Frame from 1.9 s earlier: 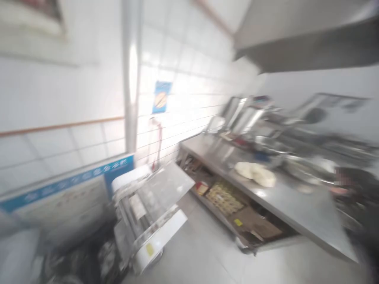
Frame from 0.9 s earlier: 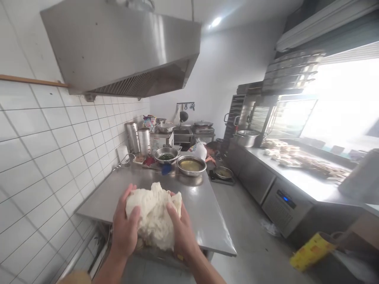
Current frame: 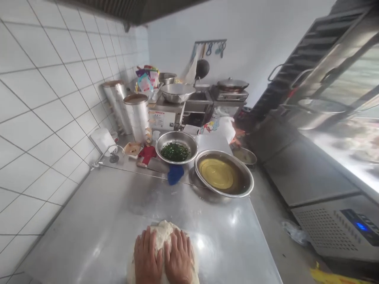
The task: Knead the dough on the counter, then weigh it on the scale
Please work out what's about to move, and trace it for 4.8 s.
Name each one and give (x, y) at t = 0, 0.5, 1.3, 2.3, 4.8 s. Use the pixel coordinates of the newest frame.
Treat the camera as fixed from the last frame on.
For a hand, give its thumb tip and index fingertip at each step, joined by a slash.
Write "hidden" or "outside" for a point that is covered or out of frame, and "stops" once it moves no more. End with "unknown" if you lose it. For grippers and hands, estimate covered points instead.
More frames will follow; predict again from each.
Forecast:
lump of white dough: (163, 254) (160, 251) (161, 256) (157, 271) (168, 275)
left hand: (157, 250)/(155, 232) (151, 230)/(151, 218) (160, 231)/(160, 222) (139, 252)/(142, 242) unknown
right hand: (167, 245)/(171, 232) (168, 228)/(167, 227) (167, 228)/(166, 220) (163, 249)/(163, 237) (210, 266)/(207, 259)

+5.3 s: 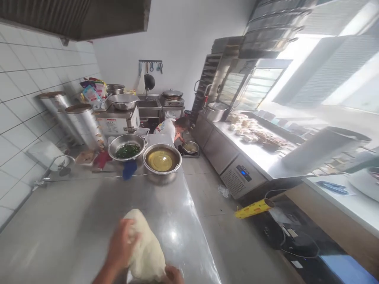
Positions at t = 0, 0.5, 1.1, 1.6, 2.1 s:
lump of white dough: (126, 243) (138, 246) (136, 222) (130, 254) (134, 246)

